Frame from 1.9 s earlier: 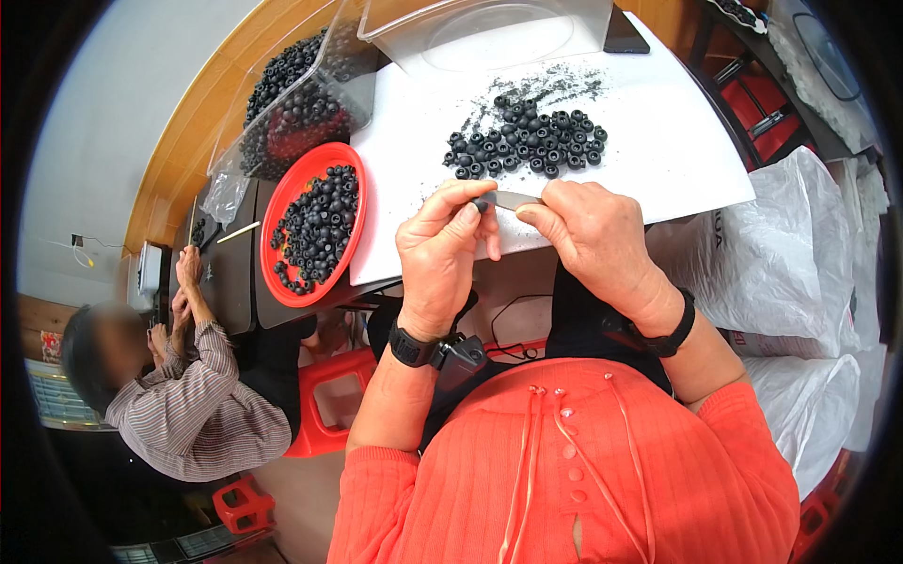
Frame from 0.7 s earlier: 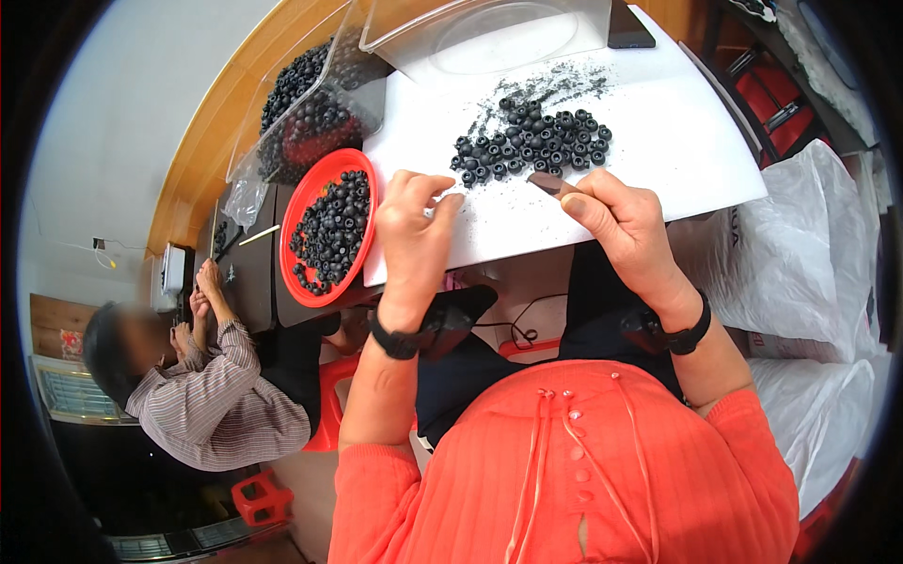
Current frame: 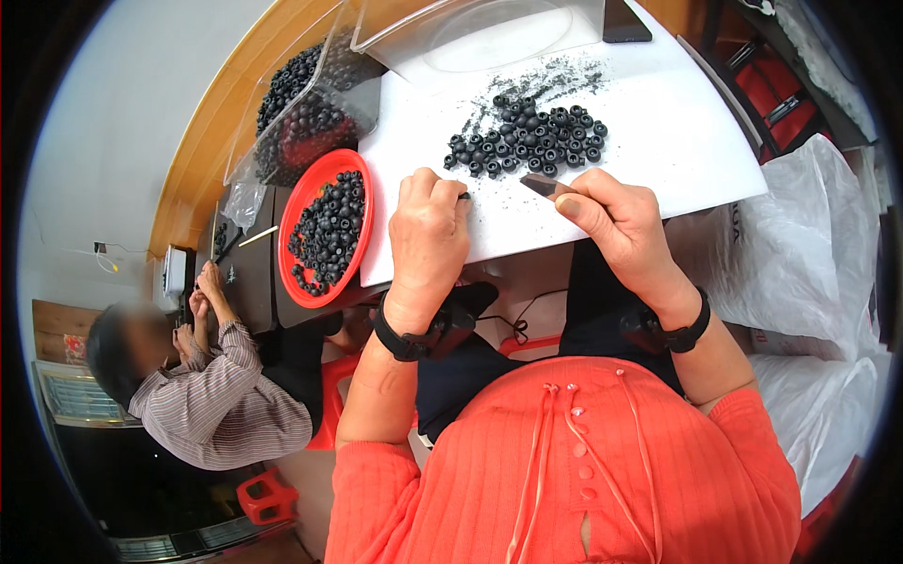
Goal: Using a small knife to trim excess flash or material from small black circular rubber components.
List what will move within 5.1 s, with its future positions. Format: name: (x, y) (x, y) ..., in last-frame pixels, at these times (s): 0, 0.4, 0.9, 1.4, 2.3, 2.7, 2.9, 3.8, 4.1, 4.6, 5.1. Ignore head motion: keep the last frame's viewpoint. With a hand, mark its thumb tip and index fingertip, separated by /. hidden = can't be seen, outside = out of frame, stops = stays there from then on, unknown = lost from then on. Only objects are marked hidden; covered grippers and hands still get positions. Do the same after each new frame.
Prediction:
small knife: (550, 189) (550, 184) (541, 187) (526, 200) (524, 201) (524, 201) (524, 203) (529, 202) (526, 205) (530, 202) (559, 186)
black rubber ring: (464, 196) (473, 202) (462, 206) (482, 208) (485, 206) (488, 207) (488, 207) (491, 206) (489, 208) (492, 206) (388, 204)
left hand: (456, 199)/(459, 190) (465, 204)/(469, 194) (465, 209)/(468, 196) (475, 214)/(489, 187) (479, 207)/(496, 179) (481, 210)/(499, 183) (479, 209)/(498, 186) (480, 211)/(497, 181) (481, 211)/(498, 184) (483, 207)/(501, 184) (380, 209)/(388, 182)
right hand: (558, 205)/(567, 203) (556, 201)/(566, 202) (549, 203)/(566, 206) (530, 210)/(565, 214) (528, 211)/(562, 213) (530, 213)/(563, 214) (530, 215)/(564, 214) (534, 212)/(566, 213) (532, 217)/(566, 215) (532, 215)/(568, 215) (562, 204)/(581, 209)

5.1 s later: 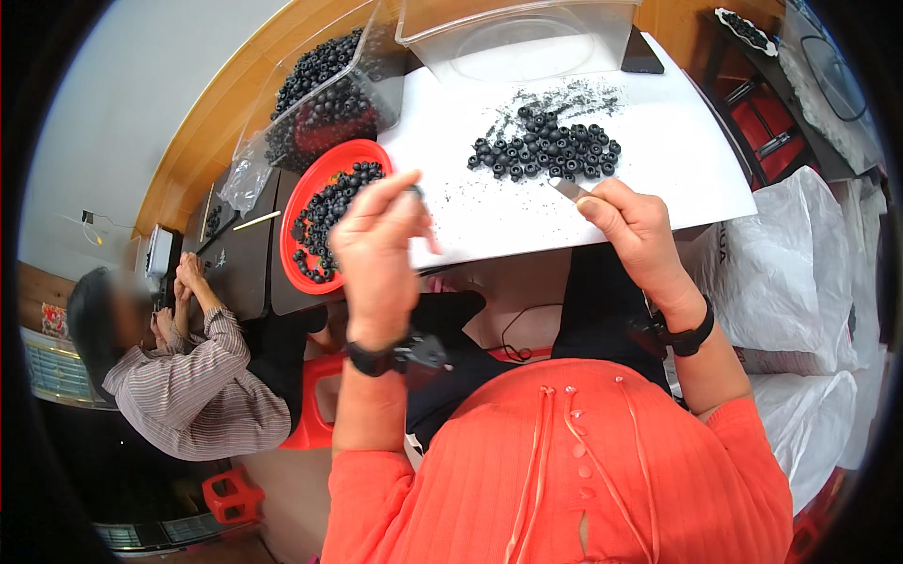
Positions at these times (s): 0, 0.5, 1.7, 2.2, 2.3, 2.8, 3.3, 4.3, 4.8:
small knife: (576, 193) (579, 197) (552, 203) (542, 202) (541, 201) (538, 203) (538, 203) (539, 206) (544, 199)
black rubber ring: hidden (473, 167) (494, 204) (503, 207) (502, 207) (503, 209) (503, 208) (504, 208) (498, 199)
left hand: (408, 197)/(417, 173) (478, 179)/(472, 164) (488, 205)/(498, 189) (496, 209)/(509, 187) (496, 211)/(511, 187) (497, 210)/(512, 185) (495, 207)/(514, 189) (494, 210)/(512, 190) (491, 204)/(506, 179)
right hand: (578, 209)/(592, 217) (586, 206)/(594, 219) (565, 210)/(571, 204) (546, 210)/(574, 214) (545, 208)/(573, 214) (541, 208)/(572, 214) (541, 211)/(572, 215) (542, 213)/(573, 217) (551, 208)/(578, 215)

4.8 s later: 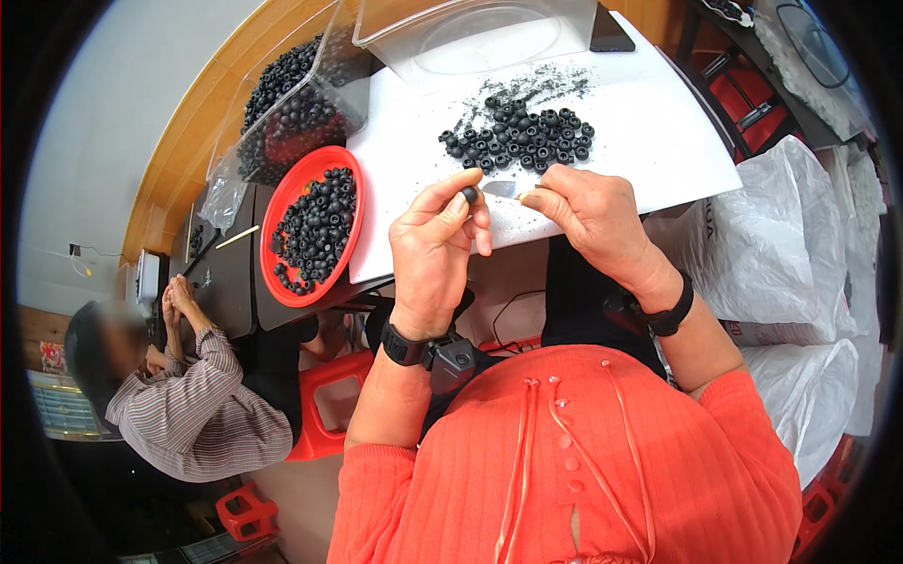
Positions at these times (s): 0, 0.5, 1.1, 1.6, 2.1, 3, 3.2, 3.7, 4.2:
small knife: (516, 190) (514, 194) (520, 206) (542, 192) (592, 236) (489, 328) (485, 335) (514, 275) (543, 278)
left hand: (461, 200)/(476, 172) (470, 206)/(484, 179) (469, 206)/(477, 179) (305, 202)/(289, 174) (445, 151)/(454, 136) (382, 125)/(380, 103) (395, 137)/(400, 120) (432, 156)/(453, 116) (450, 189)/(459, 150)
right hand: (525, 199)/(554, 204) (519, 201)/(550, 204) (526, 211)/(555, 210) (546, 199)/(560, 202) (536, 274)/(558, 228) (449, 349)/(441, 297) (442, 364)/(435, 314) (504, 309)/(510, 253) (559, 284)/(559, 279)

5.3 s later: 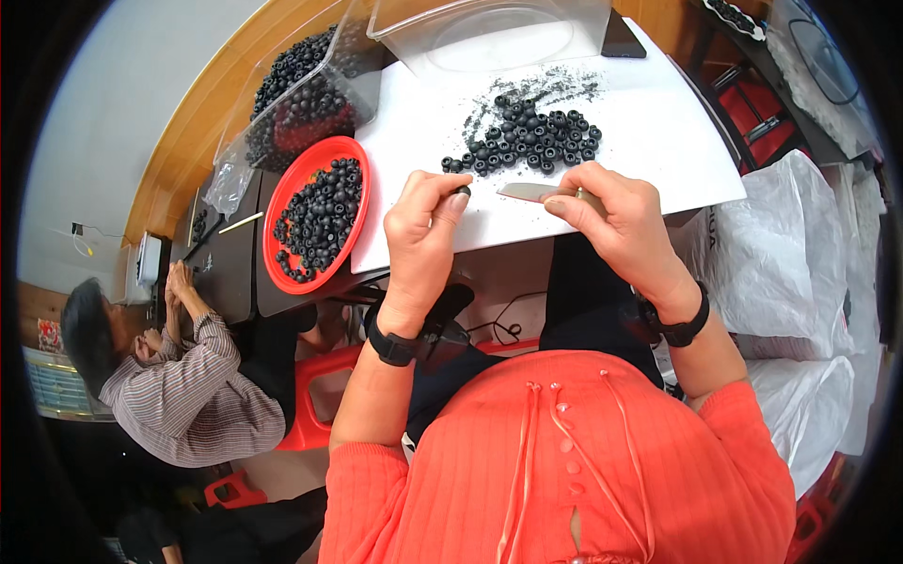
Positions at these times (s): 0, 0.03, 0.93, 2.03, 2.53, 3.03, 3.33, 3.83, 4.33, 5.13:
small knife: (542, 193) (538, 192) (530, 194) (523, 205) (534, 194) (535, 212) (564, 190) (566, 199) (563, 198) (567, 211)
black rubber ring: (463, 192) (462, 192) (484, 197) (484, 201) (494, 200) (496, 202) hidden hidden hidden hidden
black rubber ring: hidden hidden hidden hidden hidden hidden hidden (476, 169) (473, 193) (476, 199)
left hand: (460, 201)/(466, 183) (461, 201)/(467, 181) (478, 202)/(494, 174) (481, 202)/(497, 180) (488, 203)/(505, 177) (480, 206)/(493, 183) (308, 194)/(301, 167) (478, 177)/(475, 167) (471, 196)/(471, 190) (468, 203)/(469, 192)
right hand: (553, 204)/(568, 199) (550, 204)/(567, 198) (536, 206)/(562, 208) (530, 210)/(560, 214) (538, 204)/(565, 210) (544, 218)/(568, 222) (571, 201)/(579, 209) (570, 208)/(575, 211) (567, 210)/(573, 211) (572, 215)/(596, 204)

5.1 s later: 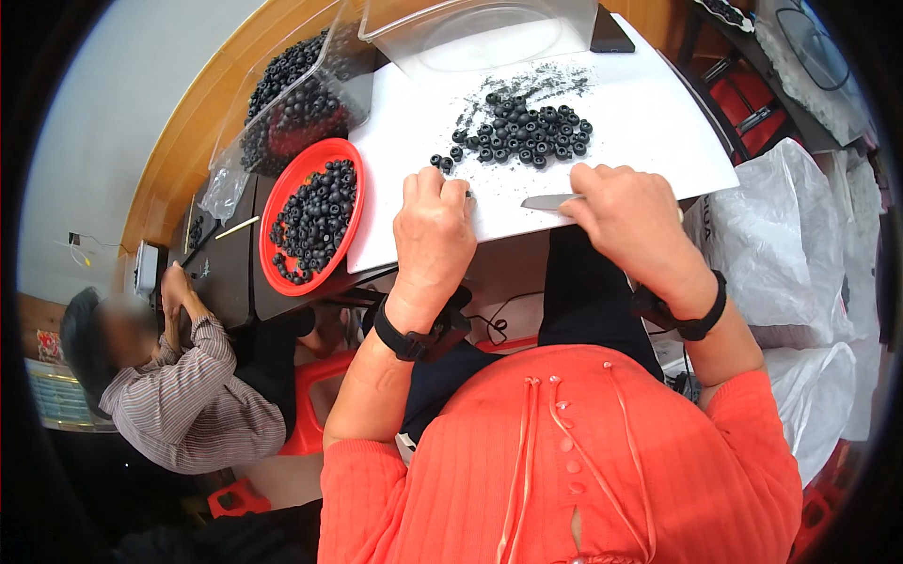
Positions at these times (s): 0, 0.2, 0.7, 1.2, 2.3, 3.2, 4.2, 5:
small knife: (560, 203) (556, 184) (528, 189) (524, 190) (521, 196) (559, 187) (554, 202) (554, 198)
black rubber ring: hidden hidden hidden hidden hidden hidden (450, 173) (473, 184)
left hand: (462, 198)/(462, 188) (460, 200)/(461, 189) (472, 203)/(481, 184) (480, 201)/(491, 175) (481, 205)/(494, 183) (357, 202)/(365, 177) (445, 180)/(447, 170) (464, 186)/(466, 180)
right hand: (566, 206)/(589, 194) (568, 188)/(592, 185) (533, 195)/(557, 199) (530, 194)/(558, 204) (528, 200)/(557, 208) (564, 191)/(571, 203) (565, 206)/(569, 209) (563, 202)/(566, 207)

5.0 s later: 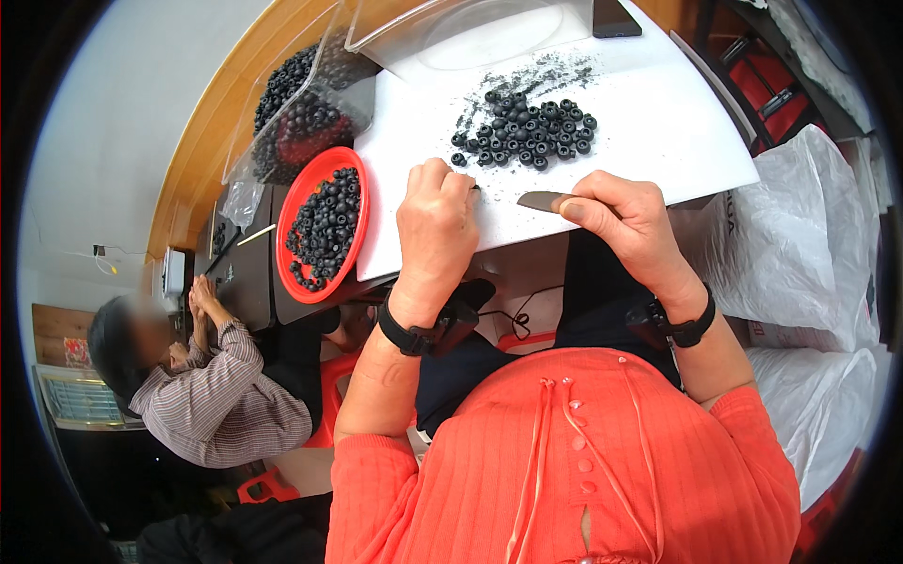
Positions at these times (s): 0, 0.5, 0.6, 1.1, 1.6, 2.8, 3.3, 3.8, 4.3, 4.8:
small knife: (555, 203) (554, 200) (553, 200) (553, 198) (543, 188) (522, 197) (523, 198) (520, 209) (528, 197) (529, 206)
black rubber ring: (476, 188) (479, 191) (481, 193) (488, 203) (488, 204) (484, 206) (483, 208) (480, 211) (488, 207) (476, 207)
left hand: (467, 190)/(468, 185) (472, 193)/(471, 186) (469, 193)/(469, 185) (472, 209)/(480, 194) (476, 209)/(482, 193) (480, 212)/(493, 182) (482, 211)/(494, 183) (480, 211)/(495, 187) (480, 211)/(497, 181) (469, 210)/(485, 184)
right hand: (563, 208)/(570, 211) (562, 207)/(570, 211) (562, 206)/(569, 210) (562, 204)/(569, 207) (553, 198)/(564, 202) (530, 203)/(563, 208) (533, 204)/(564, 211) (530, 211)/(565, 214) (536, 202)/(566, 210) (541, 214)/(562, 214)

